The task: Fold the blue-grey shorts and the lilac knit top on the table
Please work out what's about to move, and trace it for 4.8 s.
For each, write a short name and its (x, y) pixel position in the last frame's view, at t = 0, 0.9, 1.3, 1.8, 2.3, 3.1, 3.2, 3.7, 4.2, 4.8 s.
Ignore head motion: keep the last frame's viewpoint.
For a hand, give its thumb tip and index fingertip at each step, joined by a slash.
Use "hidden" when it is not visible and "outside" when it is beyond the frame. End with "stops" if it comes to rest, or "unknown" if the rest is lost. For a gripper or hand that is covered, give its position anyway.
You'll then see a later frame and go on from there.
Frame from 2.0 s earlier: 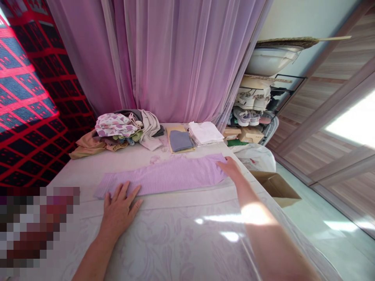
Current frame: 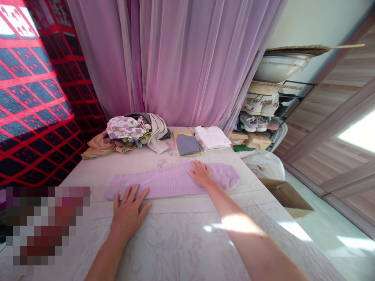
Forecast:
left hand: (146, 202)/(146, 190) (146, 203)/(146, 190) (145, 203)/(145, 190) (168, 188)/(169, 180) (198, 174)/(196, 166) stops
right hand: (189, 170)/(191, 162) (191, 170)/(191, 163) (201, 171)/(202, 165) (204, 171)/(203, 167) (204, 171)/(203, 166) (216, 169)/(214, 165) (216, 169)/(214, 167) (218, 169)/(216, 168) (205, 172)/(202, 166) (206, 171)/(207, 165)

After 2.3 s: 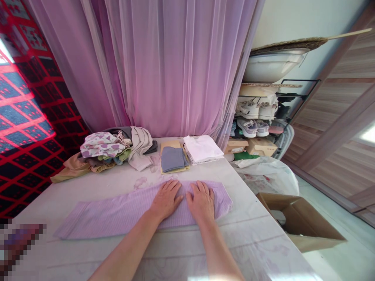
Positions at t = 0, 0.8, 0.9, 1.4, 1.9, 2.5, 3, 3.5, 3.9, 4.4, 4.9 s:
left hand: (182, 196)/(182, 185) (180, 195)/(178, 184) (180, 195)/(178, 183) (182, 194)/(180, 184) (182, 195)/(181, 184) (181, 194)/(180, 183) (180, 194)/(180, 183) (180, 194)/(179, 183) (181, 194)/(179, 183) (186, 206)/(183, 193) (171, 215)/(167, 197)
right hand: (190, 192)/(191, 185) (205, 189)/(204, 183) (205, 189)/(203, 185) (207, 189)/(205, 187) (190, 193)/(188, 185) (192, 192)/(195, 183) (194, 191)/(194, 182) (192, 197)/(194, 187) stops

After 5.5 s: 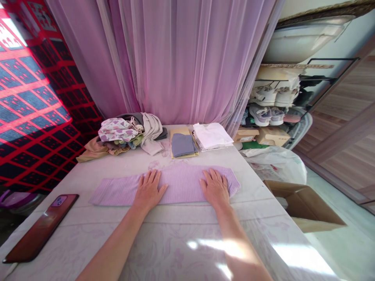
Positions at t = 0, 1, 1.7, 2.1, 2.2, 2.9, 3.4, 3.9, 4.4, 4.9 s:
left hand: (165, 185)/(160, 173) (167, 184)/(161, 173) (141, 190)/(138, 179) (131, 192)/(127, 181) (131, 193)/(128, 182) (112, 194)/(113, 185) (107, 194)/(106, 188) (100, 192)/(105, 190) (103, 193)/(104, 190) (99, 195)/(100, 196)
right hand: (203, 180)/(204, 172) (175, 182)/(173, 174) stops

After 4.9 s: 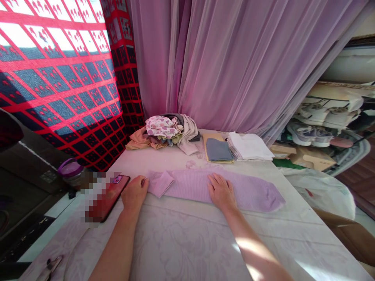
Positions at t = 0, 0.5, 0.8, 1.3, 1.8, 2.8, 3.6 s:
left hand: (147, 179)/(145, 180) (146, 179)/(144, 181) (145, 178)/(145, 180) (143, 176)/(145, 181) (147, 180)/(145, 175) (161, 182)/(159, 173) (160, 181)/(158, 173)
right hand: (211, 184)/(208, 176) (169, 179)/(172, 183) (156, 171)/(158, 178) (155, 176)/(154, 177) (156, 183)/(157, 174) (200, 178)/(201, 170) (220, 166)/(220, 165)

